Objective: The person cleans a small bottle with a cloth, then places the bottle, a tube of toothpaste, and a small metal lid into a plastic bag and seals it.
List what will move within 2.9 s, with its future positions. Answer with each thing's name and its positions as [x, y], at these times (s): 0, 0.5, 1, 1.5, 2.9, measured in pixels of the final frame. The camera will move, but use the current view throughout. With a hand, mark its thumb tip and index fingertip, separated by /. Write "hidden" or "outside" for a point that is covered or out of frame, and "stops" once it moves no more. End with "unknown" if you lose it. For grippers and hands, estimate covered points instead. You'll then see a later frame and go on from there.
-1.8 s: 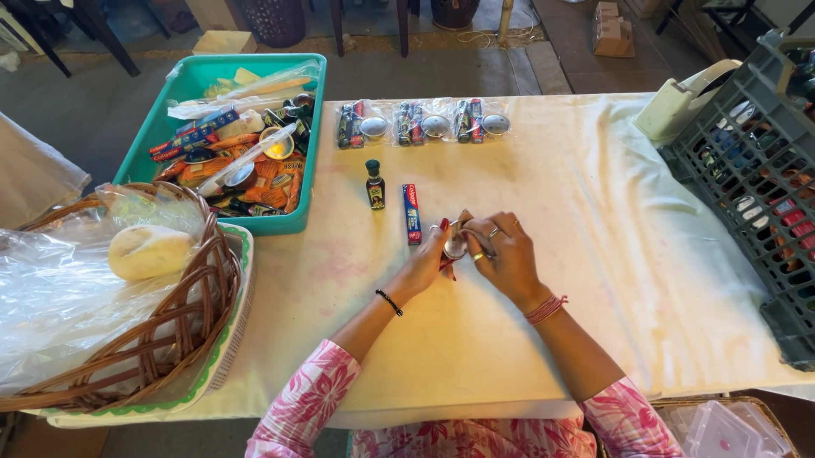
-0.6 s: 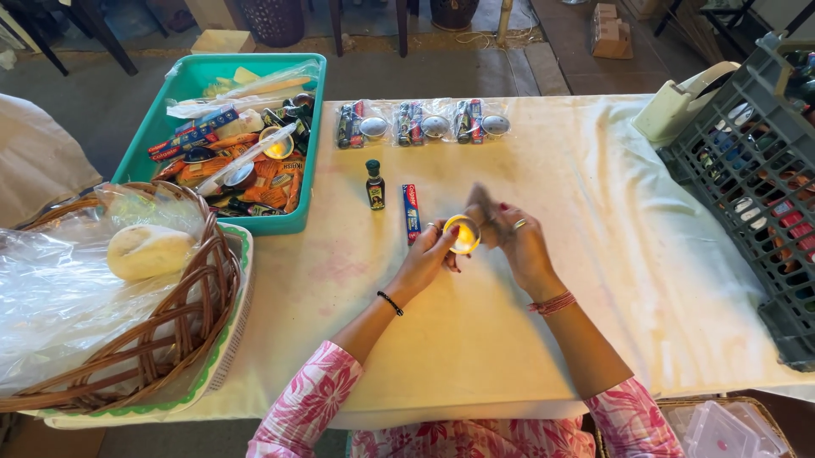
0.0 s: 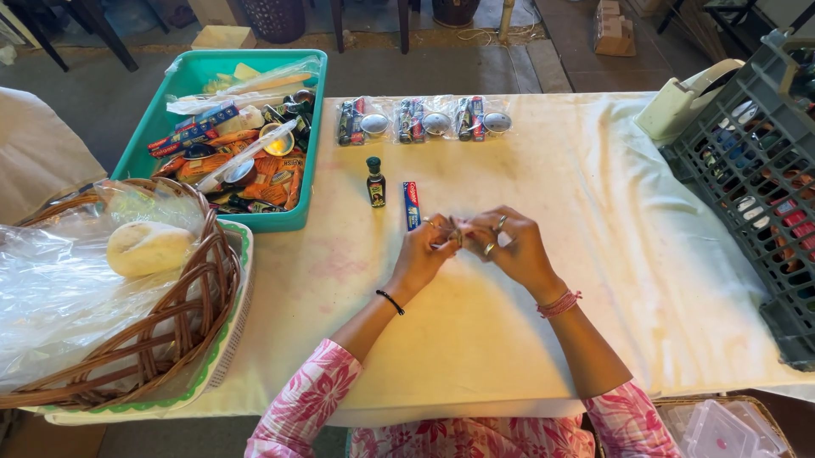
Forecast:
small round foil-lidded cup: [453, 235] [446, 235] [446, 231] [446, 218] hidden
left hand: [459, 241]/[455, 234] [461, 243]/[462, 226] [461, 237]/[456, 221] [452, 224]/[452, 211] [441, 221]/[460, 243]
right hand: [474, 233]/[468, 222] [466, 238]/[461, 228] [472, 230]/[470, 219] [477, 230]/[480, 223] [458, 237]/[467, 220]

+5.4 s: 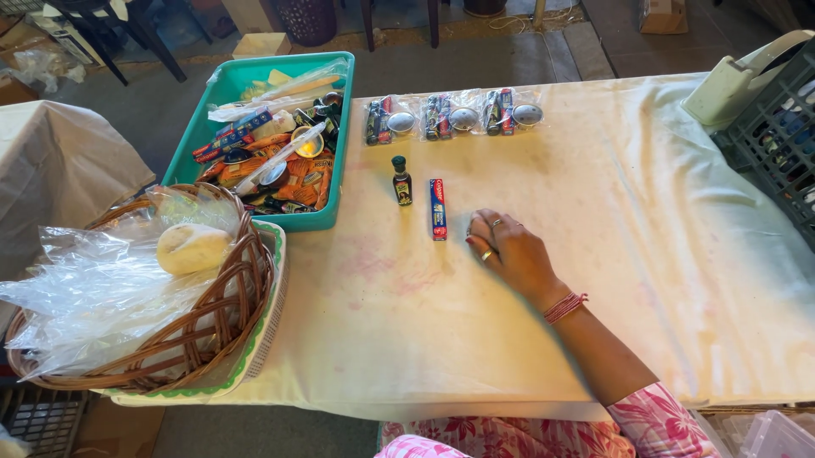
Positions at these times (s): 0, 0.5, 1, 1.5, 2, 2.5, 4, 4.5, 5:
small round foil-lidded cup: hidden hidden [502, 223] [487, 247] [508, 233] [506, 235] [509, 236] [513, 233] [513, 223]
brownish cleaning cloth: hidden hidden [516, 221] [496, 235] [526, 233] [516, 229] [512, 212] [517, 206] [528, 213]
right hand: [473, 239]/[482, 219] [473, 248]/[480, 228] [514, 212]/[508, 209] [493, 223]/[497, 244] [529, 213]/[532, 209] [525, 219]/[529, 204] [529, 224]/[525, 205] [534, 217]/[532, 199] [539, 218]/[536, 202]

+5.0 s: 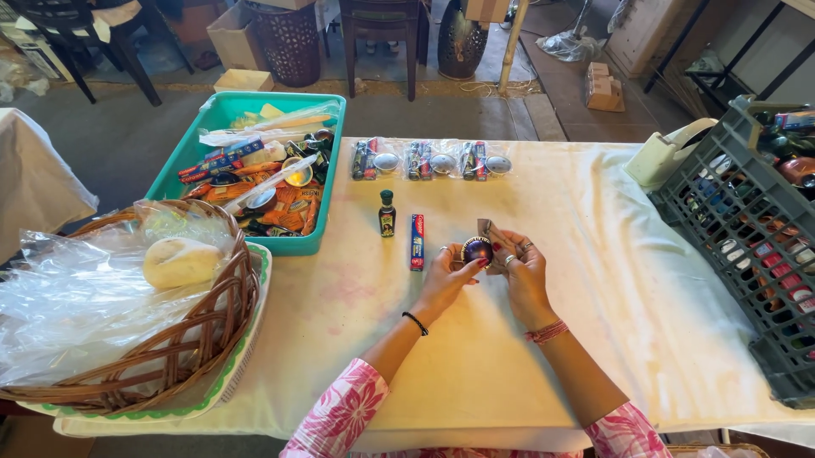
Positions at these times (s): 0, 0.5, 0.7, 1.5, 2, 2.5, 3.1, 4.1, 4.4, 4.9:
small round foil-lidded cup: [478, 252] [454, 261] [467, 257] [449, 242] [470, 259] [464, 258] [460, 258] [472, 258] stops
brownish cleaning cloth: [492, 242] [466, 252] [474, 243] [523, 248] [552, 251] stops
clear plastic bag: hidden hidden hidden hidden hidden hidden [110, 209] [487, 214] [494, 214] [467, 215]
left hand: [478, 257]/[473, 251] [476, 267]/[469, 246] [482, 269]/[465, 241] [464, 253]/[446, 227] [462, 274]/[468, 230] [132, 217]/[48, 179] [103, 196]/[85, 201] [446, 213]/[448, 211] [454, 221]/[453, 222] [447, 219]/[456, 227]
right hand: [501, 247]/[499, 233] [473, 262]/[464, 249] [481, 251]/[478, 240] [522, 246]/[529, 235] [467, 275]/[468, 246] [463, 278]/[466, 249] [462, 279]/[463, 252] [513, 246]/[493, 227] [508, 240]/[502, 230] [519, 230]/[500, 246]

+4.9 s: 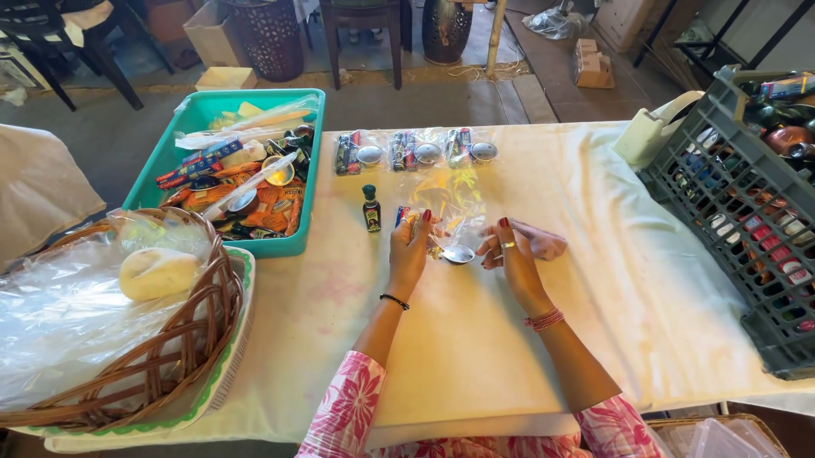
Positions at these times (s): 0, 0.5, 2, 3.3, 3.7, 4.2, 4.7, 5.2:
clear plastic bag: [448, 210] [456, 204] [452, 258] [454, 299] [461, 284] [459, 221] [458, 233] [460, 241]
left hand: [427, 215]/[438, 223] [427, 213]/[440, 228] [425, 213]/[434, 219] [450, 231]/[451, 244] [438, 222]/[441, 242] [413, 207]/[421, 212] [412, 210]/[413, 218] [433, 226]/[408, 203]
right hand: [502, 223]/[484, 239] [491, 228]/[478, 243] [478, 238]/[476, 250] [479, 246]/[468, 251] [481, 253]/[475, 259] [504, 224]/[493, 227] [513, 219]/[497, 231] [480, 249]/[476, 246]

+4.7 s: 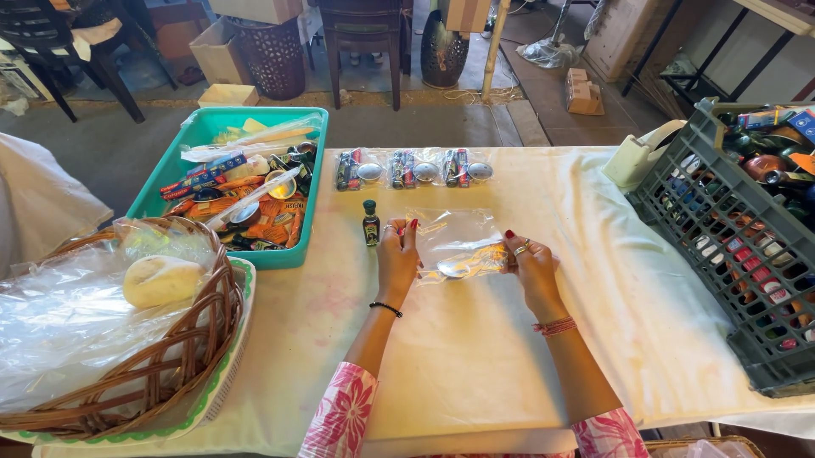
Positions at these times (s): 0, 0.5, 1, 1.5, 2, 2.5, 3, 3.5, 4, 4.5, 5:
small dark bottle with green cap: [371, 225] [371, 225] [371, 225] [371, 225] [371, 225] [497, 253] [468, 258] [451, 261] [450, 269] [448, 281] [474, 246]
clear plastic bag: [458, 246] [461, 253] [448, 294] [449, 302] [453, 319] [458, 295] [459, 291] [444, 279] [434, 283] [440, 293] [467, 275]
left hand: [415, 223]/[416, 231] [435, 238]/[411, 215] [479, 271]/[450, 281] [462, 280]/[447, 284] [463, 293]/[446, 291] [460, 273]/[450, 284] [463, 275]/[454, 291] [502, 321]/[481, 315] [486, 306]/[475, 306] [502, 324]/[490, 327] [441, 250]/[421, 227]
right hand: [512, 233]/[496, 245] [480, 262]/[476, 259] [470, 290]/[471, 286] [462, 284]/[460, 259] [376, 226]/[363, 189] [522, 235]/[516, 218] [497, 252]/[496, 240] [482, 259]/[483, 250] [482, 261]/[483, 255] [469, 276]/[469, 264] [500, 250]/[500, 235]

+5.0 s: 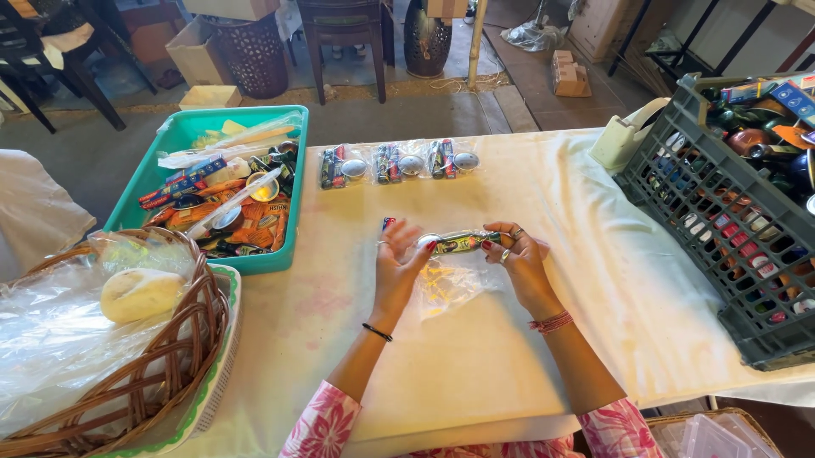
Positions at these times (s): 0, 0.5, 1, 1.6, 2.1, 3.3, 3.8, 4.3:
small dark bottle with green cap: [461, 242] [462, 240] [459, 244] [458, 246] [464, 245] [443, 241] [408, 221] [328, 210]
clear plastic bag: [456, 271] [459, 272] [460, 279] [456, 274] [463, 269] [461, 263] [431, 249] [354, 212]
left hand: [427, 247]/[406, 225] [442, 258]/[444, 242] [441, 260]/[435, 244] [441, 257]/[447, 243] [440, 258]/[446, 236] [435, 252]/[446, 245] [397, 230]/[407, 224] [321, 221]/[329, 212]
right hand: [488, 245]/[488, 229] [490, 241]/[498, 230] [496, 242]/[495, 233] [494, 242]/[498, 235] [502, 233]/[499, 236] [498, 232]/[499, 237] [502, 230]/[489, 241] [411, 267]/[414, 235]

